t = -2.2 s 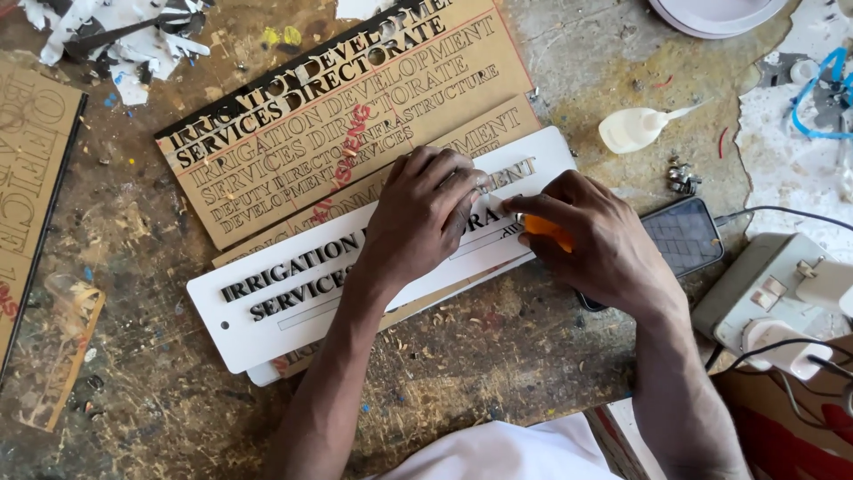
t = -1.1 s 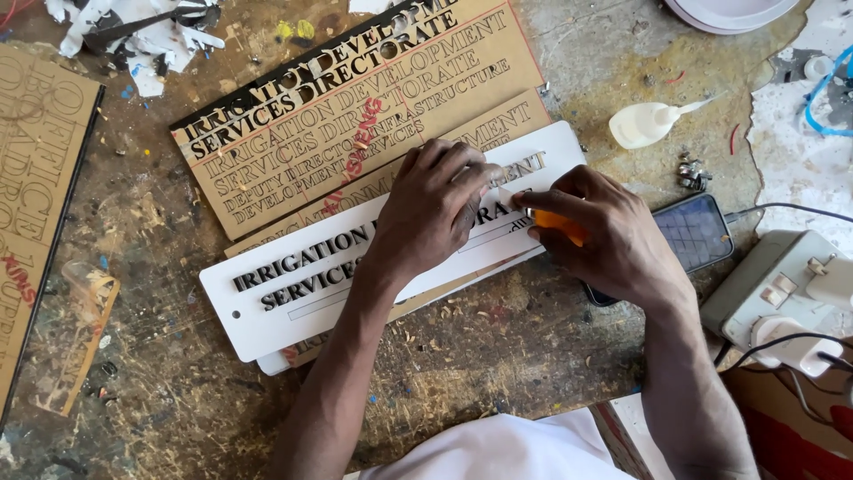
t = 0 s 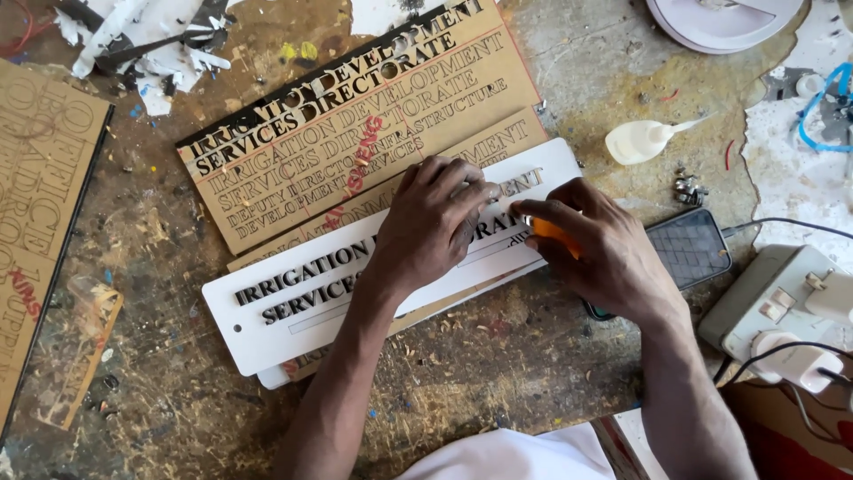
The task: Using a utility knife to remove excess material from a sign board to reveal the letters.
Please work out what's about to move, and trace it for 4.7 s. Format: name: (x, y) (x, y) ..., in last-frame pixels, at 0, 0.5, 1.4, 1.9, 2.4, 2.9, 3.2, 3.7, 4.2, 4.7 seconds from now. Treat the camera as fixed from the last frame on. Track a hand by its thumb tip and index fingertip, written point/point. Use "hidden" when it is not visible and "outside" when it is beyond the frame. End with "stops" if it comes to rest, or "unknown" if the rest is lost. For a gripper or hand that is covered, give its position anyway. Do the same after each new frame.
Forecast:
orange utility knife: (562, 235) (558, 238) (570, 236) (572, 238) (571, 236) (573, 236) (573, 236) (570, 235) (575, 231) (580, 232)
left hand: (483, 208)/(493, 189) (486, 202)/(487, 190) (496, 196)/(489, 195) (488, 206)/(482, 201) (493, 201)/(492, 194) (492, 200)/(488, 195) (492, 208)/(491, 199) (487, 204)/(481, 201) (494, 215)/(502, 189) (489, 197)/(486, 197)

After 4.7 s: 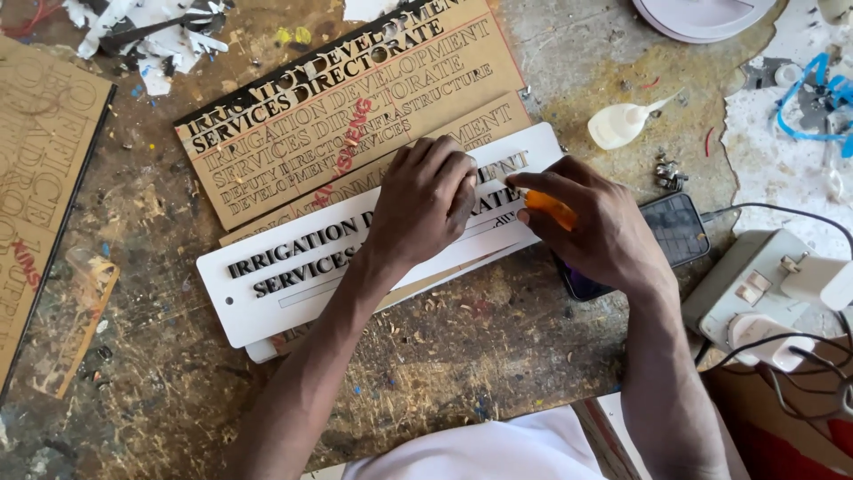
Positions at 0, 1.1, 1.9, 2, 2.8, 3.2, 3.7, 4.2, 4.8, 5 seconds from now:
orange utility knife: (557, 209) (556, 209) (559, 205) (559, 206) (558, 203) (558, 204) (558, 203) (559, 204) (560, 227) (548, 253)
left hand: (471, 175)/(469, 177) (435, 127)/(435, 117) (479, 190)/(479, 189) (472, 183)/(472, 182) (476, 195)/(479, 187) (474, 194)/(480, 175) (477, 195)/(478, 192) (472, 203)/(487, 186) (455, 180)/(464, 177) (460, 181)/(467, 176)
right hand: (526, 216)/(509, 176) (522, 214)/(511, 176) (524, 209)/(516, 169) (523, 208)/(515, 169) (525, 206)/(516, 169) (524, 207)/(516, 170) (523, 208)/(516, 169) (524, 206)/(517, 170) (524, 210)/(515, 174) (511, 218)/(499, 196)

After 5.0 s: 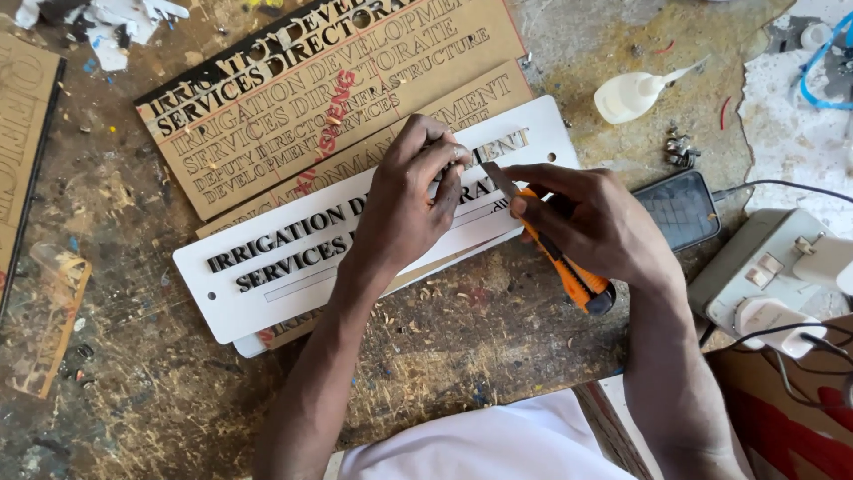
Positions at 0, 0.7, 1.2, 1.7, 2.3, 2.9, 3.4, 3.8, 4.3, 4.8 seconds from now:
orange utility knife: (553, 243) (544, 227) (544, 227) (544, 224) (545, 225) (544, 225) (545, 225) (547, 222) (541, 225) (544, 230)
left hand: (457, 165)/(465, 159) (459, 179)/(464, 158) (446, 185)/(467, 165) (450, 186)/(473, 163) (451, 184)/(464, 156) (447, 184)/(465, 160) (443, 186)/(472, 162) (449, 187)/(468, 160) (433, 182)/(457, 172) (444, 181)/(457, 159)
right hand: (514, 206)/(500, 180) (515, 194)/(500, 161) (516, 195)/(501, 167) (516, 196)/(496, 163) (517, 193)/(497, 163) (516, 194)/(498, 164) (517, 196)/(499, 163) (516, 194)/(496, 162) (511, 200)/(493, 169) (514, 207)/(491, 182)

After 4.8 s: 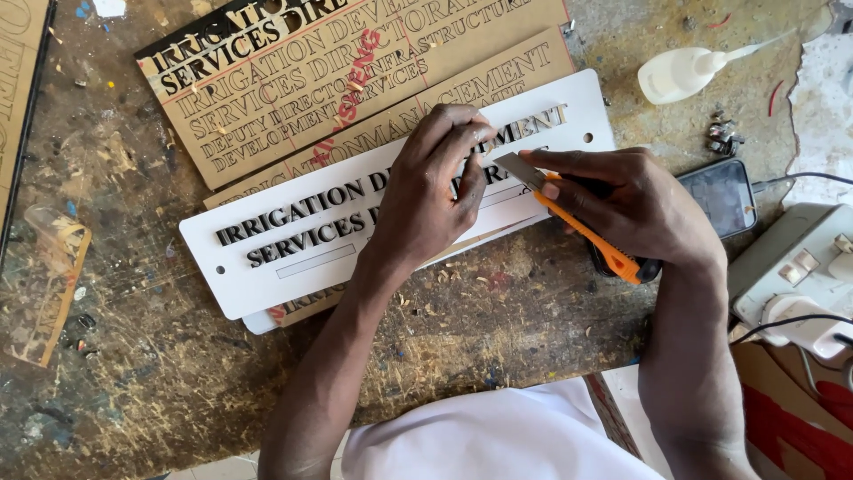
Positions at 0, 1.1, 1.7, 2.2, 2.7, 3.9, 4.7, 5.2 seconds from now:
orange utility knife: (578, 215) (583, 206) (583, 206) (581, 206) (574, 207) (578, 207) (588, 210) (566, 202)
left hand: (473, 158)/(491, 134) (490, 154)/(495, 129) (489, 149)/(492, 151) (487, 156)/(491, 143) (487, 148)/(491, 146) (500, 138)/(492, 137) (494, 147)/(495, 139) (485, 139)/(484, 134)
right hand: (549, 189)/(522, 161) (556, 174)/(535, 137) (556, 174)/(536, 136) (555, 175)/(533, 137) (550, 177)/(530, 141) (550, 180)/(525, 144) (561, 181)/(534, 147) (531, 194)/(514, 140)

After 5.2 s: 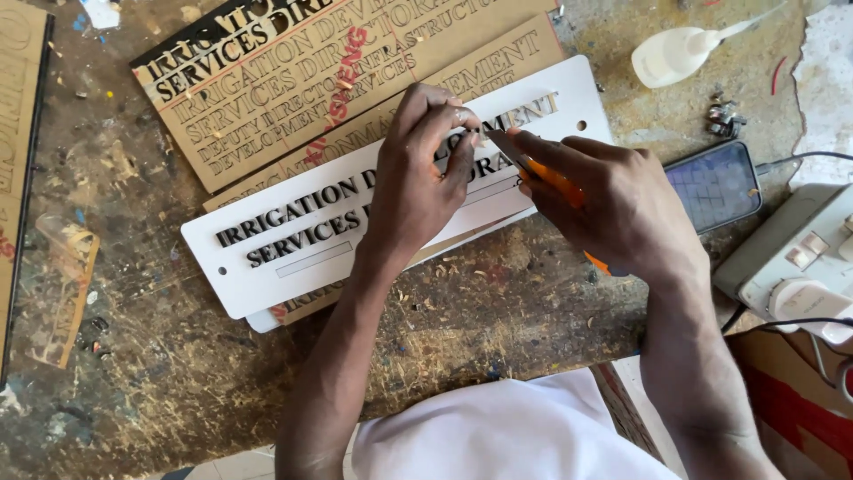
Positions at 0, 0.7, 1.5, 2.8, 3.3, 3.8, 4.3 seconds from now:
orange utility knife: (560, 193) (558, 200) (581, 202) (569, 197) (581, 183) (586, 178) (595, 198)
left hand: (475, 133)/(474, 128) (470, 135)/(468, 134) (473, 126)/(473, 124) (489, 183)/(480, 147) (481, 187)/(484, 145) (482, 159)/(490, 131) (429, 91)/(433, 89)
right hand: (524, 186)/(505, 132) (524, 180)/(492, 134) (547, 181)/(517, 136) (542, 190)/(511, 144) (547, 168)/(500, 136) (560, 174)/(529, 126) (574, 199)/(549, 151)

